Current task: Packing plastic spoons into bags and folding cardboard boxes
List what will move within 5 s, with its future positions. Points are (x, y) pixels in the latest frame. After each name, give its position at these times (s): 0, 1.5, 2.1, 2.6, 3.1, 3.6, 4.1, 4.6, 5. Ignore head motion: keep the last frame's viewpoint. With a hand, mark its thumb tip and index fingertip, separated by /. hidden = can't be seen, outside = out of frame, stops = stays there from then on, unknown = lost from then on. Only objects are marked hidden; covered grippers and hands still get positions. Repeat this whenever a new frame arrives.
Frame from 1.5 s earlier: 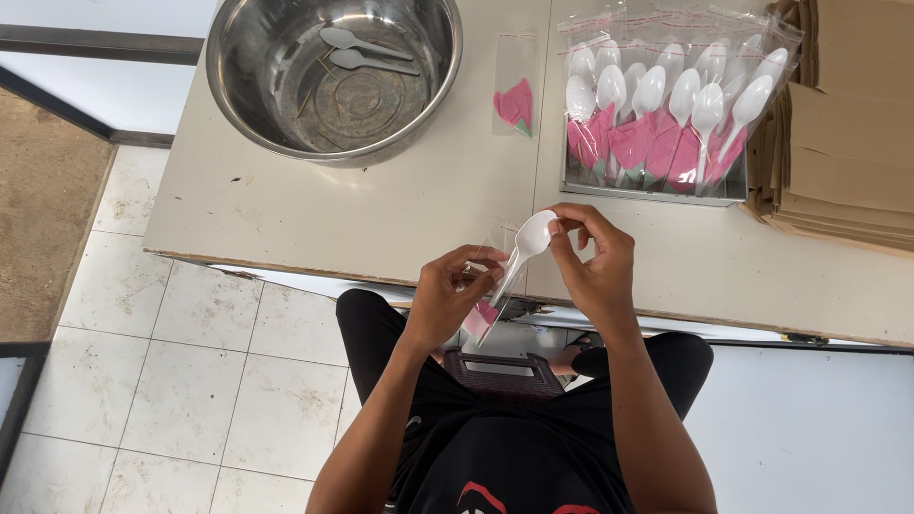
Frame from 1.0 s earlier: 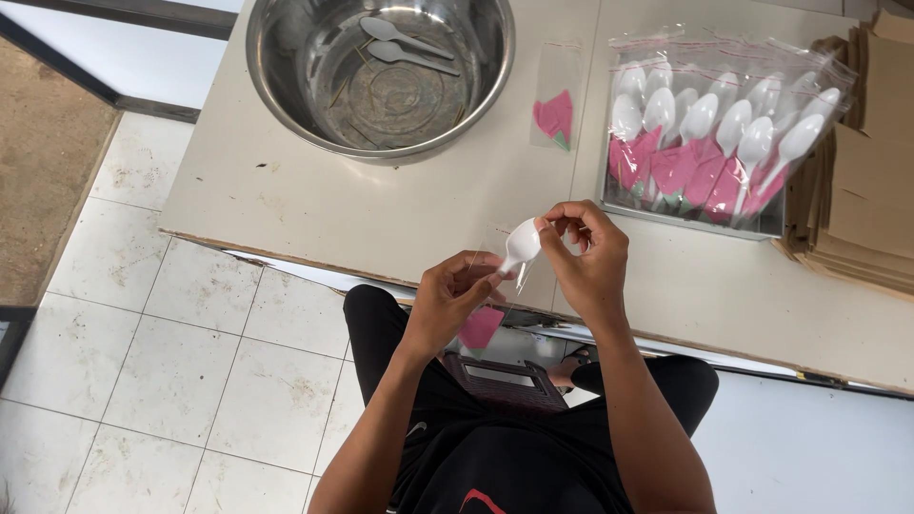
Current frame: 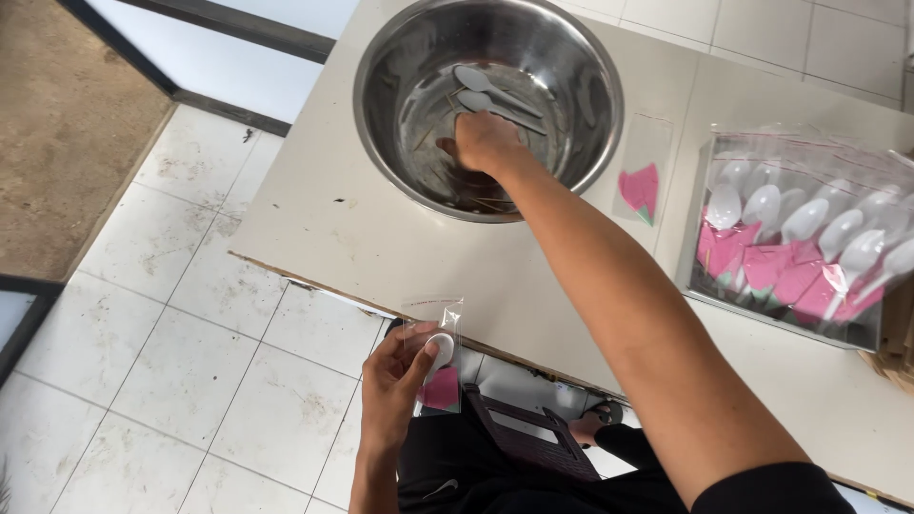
white plastic spoon: (434, 364) (550, 415) (594, 424) (623, 406) (821, 336) (853, 273) hidden hidden hidden
clear plastic bag with pink napkin: (437, 357) (552, 412) (613, 425) (636, 396) (821, 343) (849, 286) hidden hidden hidden
clear plastic bag with pink napkin: (643, 174) (643, 174) (643, 174) (643, 174) (643, 174) (643, 174) (612, 206) (643, 298) (658, 388)
wooden toothpick: hidden (573, 380) (598, 388) hidden hidden hidden hidden hidden hidden
left hand: (435, 346)/(436, 324) (563, 399)/(559, 370) (606, 417)/(604, 383) (611, 410)/(608, 400) (660, 414)/(658, 379) (648, 276)/(652, 243) (622, 267)/(613, 255) (636, 338)/(647, 337) (659, 411)/(641, 363)
right hand: (437, 142)/(465, 147) (575, 366)/(578, 368) (655, 394)/(648, 382) (694, 379)/(696, 352) (826, 335)/(835, 325) (854, 270)/(884, 260) (877, 346)/outside (714, 371)/(691, 353) (674, 389)/(661, 363)

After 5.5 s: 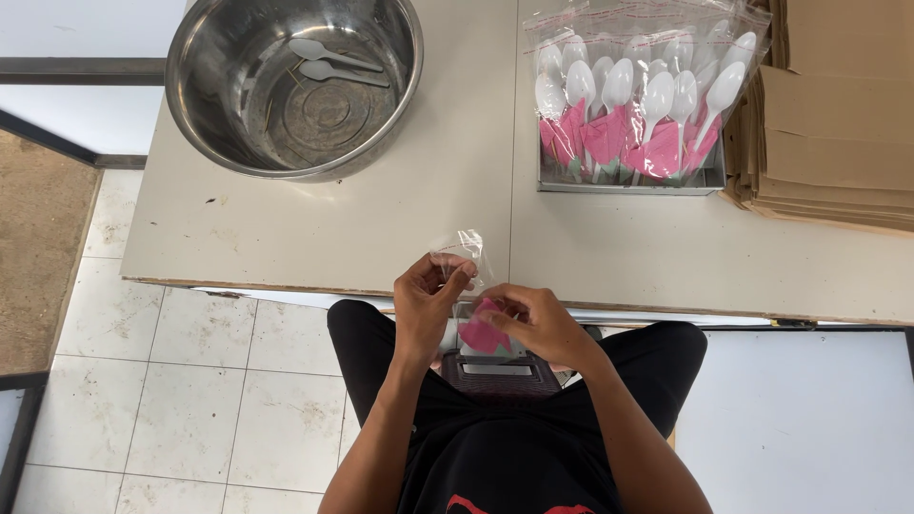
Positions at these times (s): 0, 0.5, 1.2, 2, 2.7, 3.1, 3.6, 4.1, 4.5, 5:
clear plastic bag with pink napkin: (474, 297) (471, 290) (497, 295) (486, 256) (447, 266) (358, 240) (264, 231) (242, 228) (240, 234) (254, 233)
left hand: (476, 266)/(472, 264) (490, 288)/(480, 284) (490, 307)/(492, 296) (433, 278)/(395, 249) (412, 250)/(390, 219) (321, 232)/(293, 218) (210, 239)/(194, 235) (198, 248)/(205, 238) (193, 253)/(215, 232) (201, 255)/(220, 234)
right hand: (483, 313)/(475, 296) (490, 290)/(482, 275) (501, 302)/(500, 294) (524, 284)/(503, 267) (479, 308)/(460, 271) (479, 268)/(455, 240) (317, 129)/(310, 126) (304, 142)/(313, 151) (308, 124)/(305, 114) (370, 95)/(374, 96)

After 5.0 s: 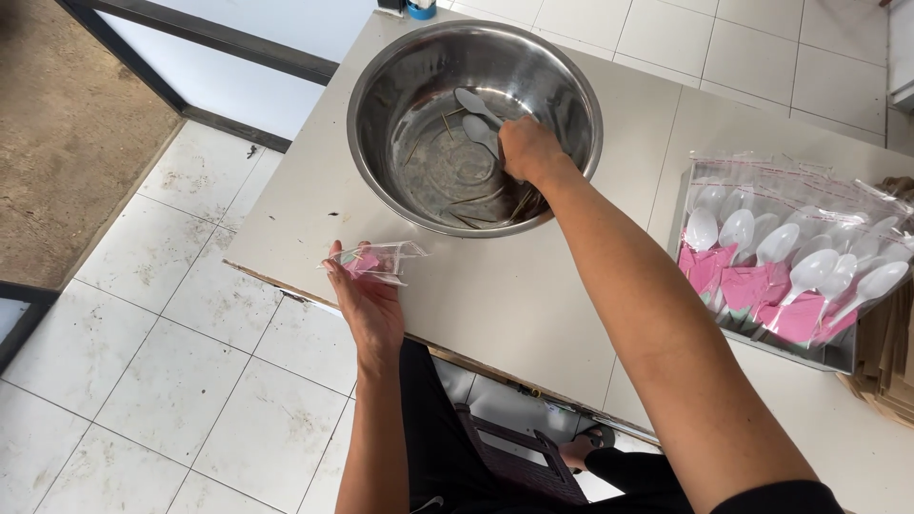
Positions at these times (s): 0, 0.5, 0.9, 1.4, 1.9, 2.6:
clear plastic bag with pink napkin: (376, 261) (380, 258) (442, 286) (482, 298) (507, 304) (847, 312)
white plastic spoon: (491, 143) (502, 109) (542, 246) (533, 293) (500, 299) (845, 302)
left hand: (324, 269)/(338, 249) (327, 268)/(348, 252) (400, 292)/(431, 295) (448, 303)/(474, 316) (474, 310)/(502, 325) (592, 396)/(609, 385)
right hand: (511, 159)/(515, 162) (490, 159)/(486, 150) (501, 284)/(500, 275) (521, 319)/(522, 287) (551, 358)/(571, 236) (886, 318)/(876, 305)

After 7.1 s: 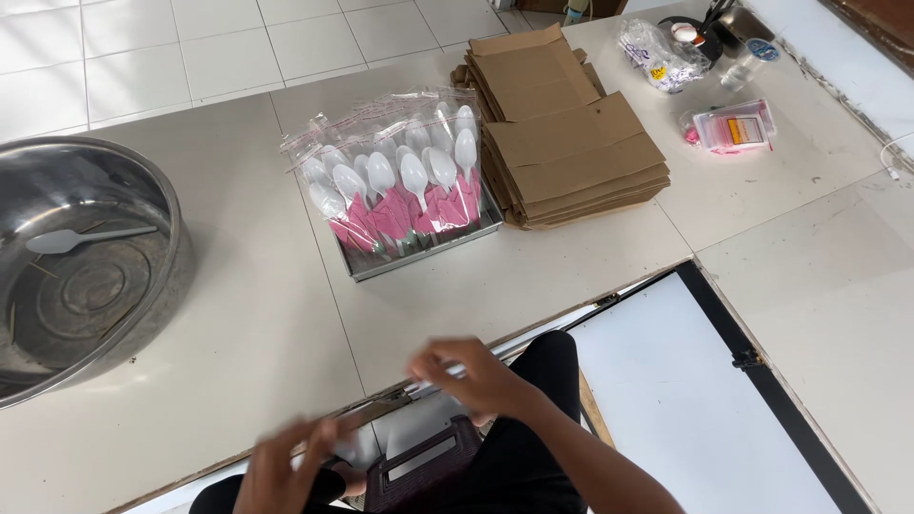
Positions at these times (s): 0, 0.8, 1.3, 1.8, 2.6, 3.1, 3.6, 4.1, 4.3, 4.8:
left hand: (336, 422)/(357, 422) (325, 292)/(331, 279) (326, 301)/(335, 290) (325, 303)/(336, 293) (321, 302)/(331, 289) (326, 303)/(330, 294) (325, 305)/(325, 296) (322, 307)/(323, 288) (328, 307)/(327, 288) (337, 322)/(328, 295)
right hand: (417, 366)/(410, 379) (355, 307)/(341, 294) (358, 310)/(342, 300) (361, 309)/(345, 299) (346, 327)/(331, 305) (340, 331)/(331, 303) (346, 329)/(333, 305) (349, 327)/(332, 309) (350, 326)/(336, 311) (432, 284)/(423, 267)

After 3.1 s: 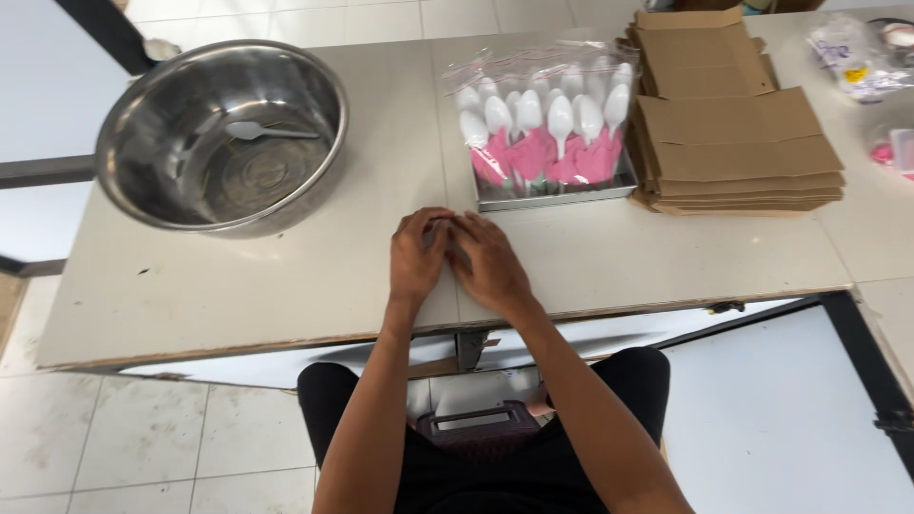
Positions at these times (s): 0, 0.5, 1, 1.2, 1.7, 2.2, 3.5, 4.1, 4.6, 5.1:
metal tray of bagged spoons: (546, 136) (546, 136) (546, 136) (546, 136) (546, 136) (546, 136) (525, 141) (464, 69) (251, 52) (213, 105)
left hand: (444, 223)/(450, 214) (441, 226)/(442, 219) (435, 231)/(440, 214) (438, 234)/(442, 217) (446, 245)/(445, 219) stops
right hand: (447, 255)/(445, 227) (452, 255)/(445, 230) (455, 253)/(444, 234) (457, 252)/(447, 236) (546, 229)/(544, 208) (621, 182)/(627, 180) (605, 192)/(603, 189) (574, 115)/(569, 124) (385, 73)/(382, 81) (330, 108)/(332, 109)

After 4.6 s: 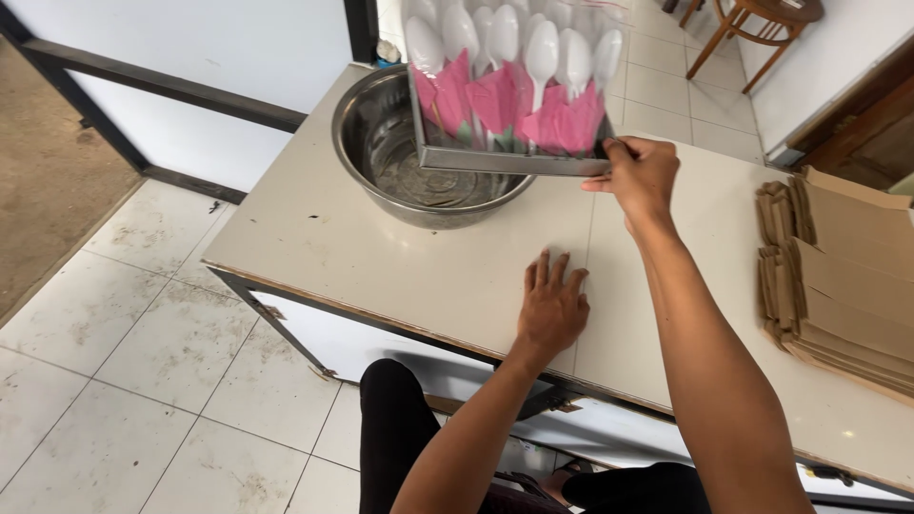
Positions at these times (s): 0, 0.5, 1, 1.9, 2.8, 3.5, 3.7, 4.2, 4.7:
metal tray of bagged spoons: (511, 86) (443, 111) (445, 110) (446, 115) stops
left hand: (581, 298)/(584, 275) (579, 299)/(582, 276) (579, 299)/(584, 276) (580, 298)/(584, 275) (578, 297)/(583, 275) (581, 301)/(583, 275) (584, 300)/(587, 276) (589, 304)/(598, 291) (368, 172)/(361, 162)
right hand: (614, 140)/(602, 145) (540, 149)/(535, 149) (540, 148)/(538, 146) (531, 146)/(533, 146) (531, 141)/(535, 142) (601, 287)/(600, 276) (609, 298)/(608, 287) (616, 297)/(608, 292) (586, 169)/(583, 158)

